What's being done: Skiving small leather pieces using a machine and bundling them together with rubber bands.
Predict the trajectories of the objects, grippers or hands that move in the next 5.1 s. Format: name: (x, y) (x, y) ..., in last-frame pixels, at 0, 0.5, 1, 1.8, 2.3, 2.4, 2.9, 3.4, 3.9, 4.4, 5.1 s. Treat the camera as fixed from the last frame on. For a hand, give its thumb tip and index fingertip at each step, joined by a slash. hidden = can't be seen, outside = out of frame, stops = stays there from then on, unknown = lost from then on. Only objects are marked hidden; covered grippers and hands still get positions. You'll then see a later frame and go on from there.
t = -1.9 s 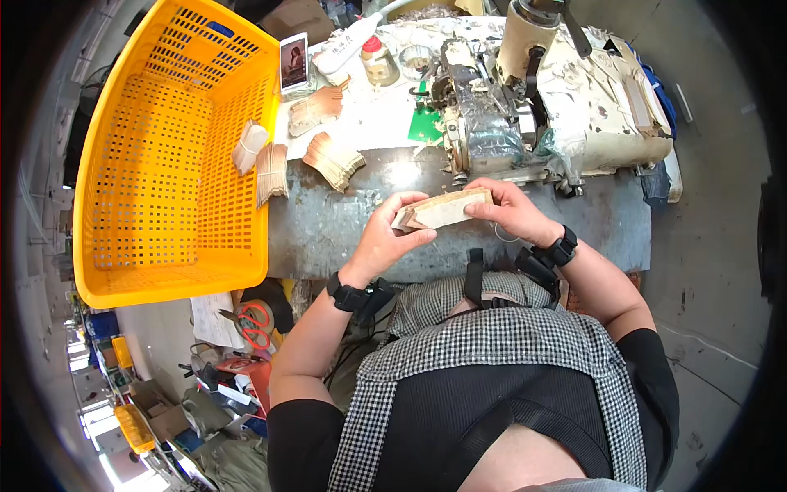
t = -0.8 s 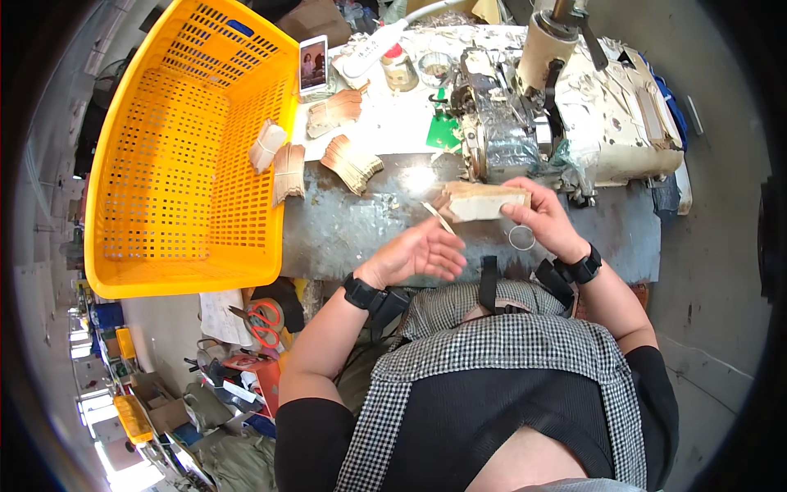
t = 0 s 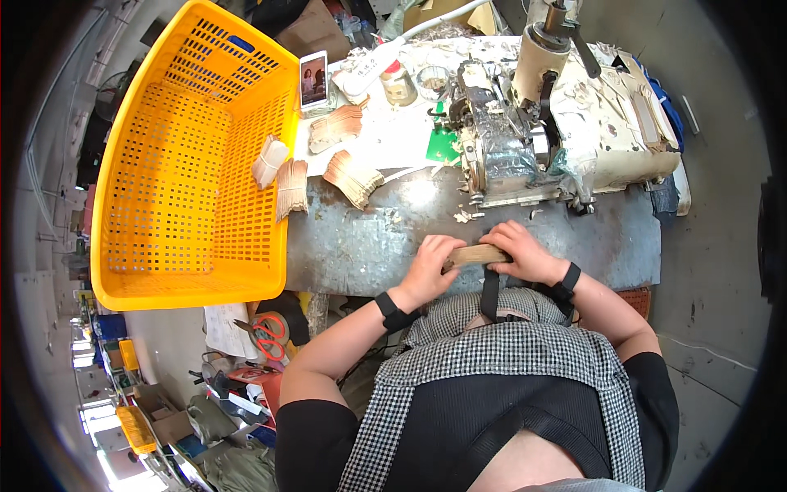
stack of brown leather pieces: (475, 256) (477, 260) (494, 234) (505, 212) (512, 208) (510, 203) (491, 209) (490, 211) (482, 181) (494, 173) (490, 174)
left hand: (456, 272)/(463, 242) (461, 274)/(472, 245) (413, 123)/(416, 103) (472, 127)/(465, 136) (509, 187)/(515, 192) (501, 181)/(504, 191) (482, 189)/(482, 202) (481, 190)/(482, 203) (469, 155)/(471, 170) (488, 148)/(487, 158) (494, 147)/(490, 161)
right hand: (494, 269)/(484, 241) (493, 271)/(484, 249) (514, 254)/(515, 226) (538, 233)/(538, 195) (533, 227)/(535, 190) (542, 215)/(549, 179) (531, 127)/(537, 119) (548, 114)/(548, 94) (565, 117)/(567, 108) (552, 156)/(546, 130) (538, 170)/(554, 145)

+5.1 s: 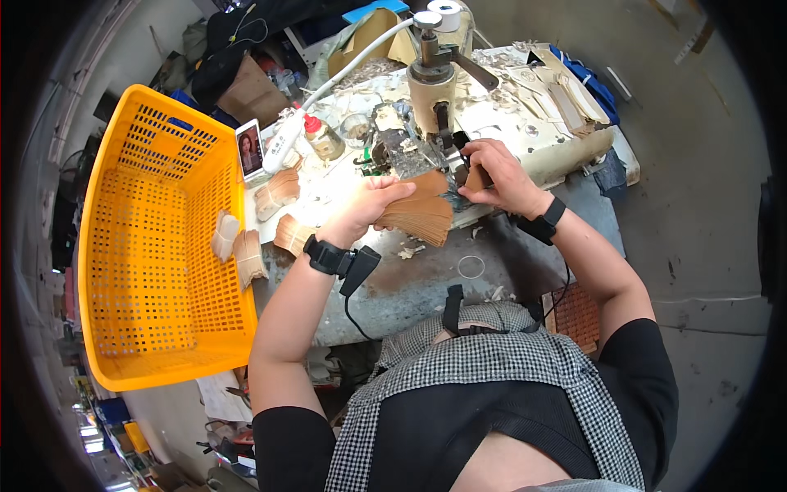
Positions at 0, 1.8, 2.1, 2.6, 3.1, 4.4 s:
stack of brown leather pieces: (418, 209) (428, 208) (433, 207) (448, 211) (405, 213) (432, 210)
left hand: (417, 183)/(416, 196) (426, 180)/(422, 191) (431, 178)/(427, 190) (440, 183)/(437, 192) (382, 188)/(391, 192) (419, 181)/(421, 194)
right hand: (466, 191)/(475, 164) (468, 180)/(478, 158) (468, 186)/(476, 161) (471, 190)/(480, 164) (489, 177)/(489, 155) (477, 188)/(478, 165)

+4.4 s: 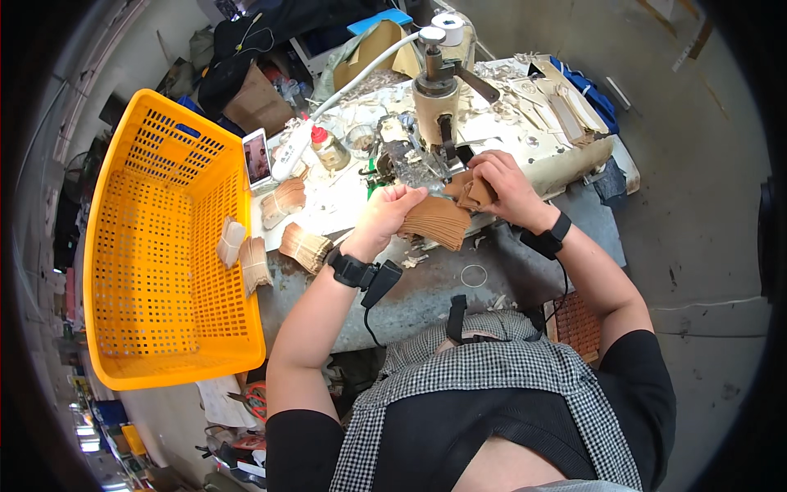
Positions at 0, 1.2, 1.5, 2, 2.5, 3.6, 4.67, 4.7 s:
stack of skived leather pieces: (472, 191) (518, 168) (488, 183) (487, 176) (490, 171) (491, 181) (474, 183) (474, 184)
left hand: (423, 192)/(425, 204) (410, 203)/(415, 209) (428, 192)/(426, 203) (425, 196)/(423, 203) (422, 191)/(419, 203) (420, 192)/(418, 203) (427, 190)/(420, 204) (427, 190)/(420, 204)
right hand: (479, 199)/(480, 176) (505, 178)/(513, 162) (487, 189)/(489, 167) (486, 192)/(486, 162) (483, 188)/(489, 159) (486, 198)/(490, 166) (484, 199)/(484, 174) (484, 200)/(484, 174)

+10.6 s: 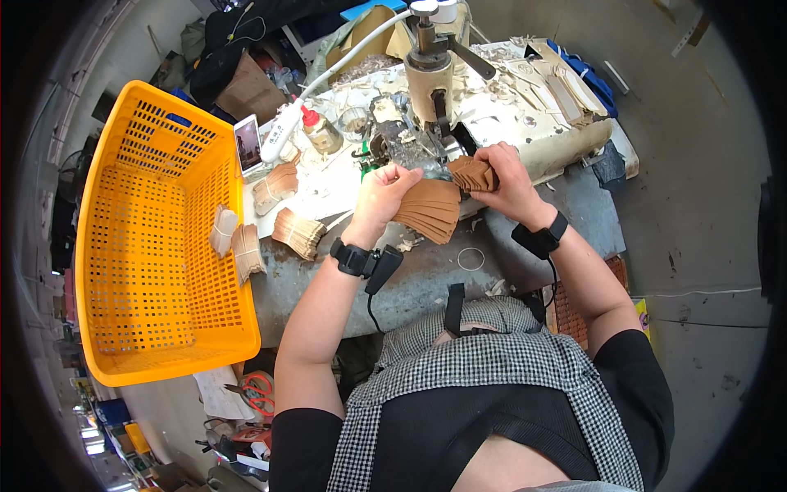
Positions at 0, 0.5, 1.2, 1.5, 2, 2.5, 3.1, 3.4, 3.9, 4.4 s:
stack of brown leather pieces: (429, 209) (431, 213) (431, 211) (435, 210) (419, 204) (423, 205) (427, 202) (419, 202) (415, 203) (426, 207)
stack of skived leather pieces: (472, 173) (478, 172) (480, 171) (482, 169) (492, 159) (476, 164) (474, 165) (480, 159) (480, 160) (474, 165)
right hand: (476, 191)/(478, 159) (479, 189)/(483, 156) (480, 186)/(484, 152) (481, 185)/(487, 153) (488, 174)/(492, 149) (482, 178)/(483, 149) (487, 179)/(483, 150) (484, 175)/(485, 143) (482, 176)/(486, 146) (483, 180)/(481, 150)

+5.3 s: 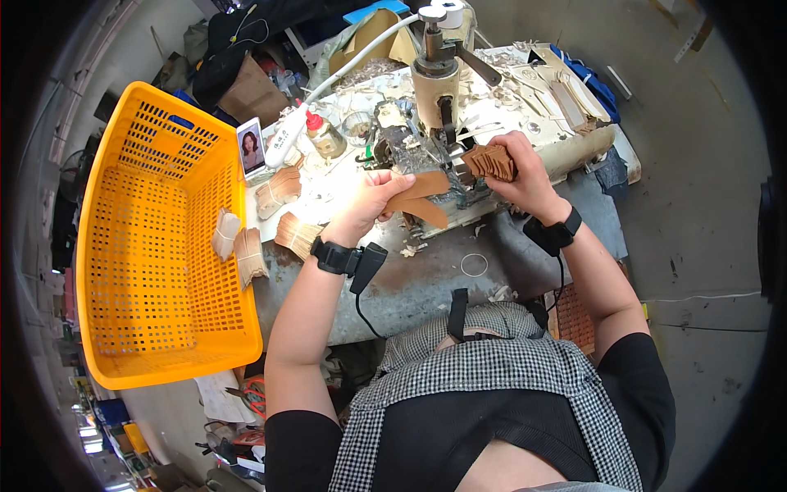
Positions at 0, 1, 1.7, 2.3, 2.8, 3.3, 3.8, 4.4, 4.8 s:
stack of skived leather pieces: (489, 162) (495, 165) (526, 174) (522, 224) (508, 213) (504, 206) (486, 216) (479, 220) (481, 220)
left hand: (413, 177)/(410, 191) (401, 174)/(401, 177) (455, 214)/(460, 209) (510, 220)/(524, 229) (503, 208)/(513, 210) (499, 199)/(508, 200) (482, 208)/(489, 207) (476, 216)/(483, 214) (478, 216)/(486, 214)
right hand: (490, 179)/(492, 147) (495, 180)/(499, 149) (510, 178)/(503, 146) (526, 205)/(494, 197) (521, 267)/(530, 265) (527, 265)/(537, 257) (523, 137)/(535, 103) (520, 124)/(526, 105) (532, 148)/(533, 131)

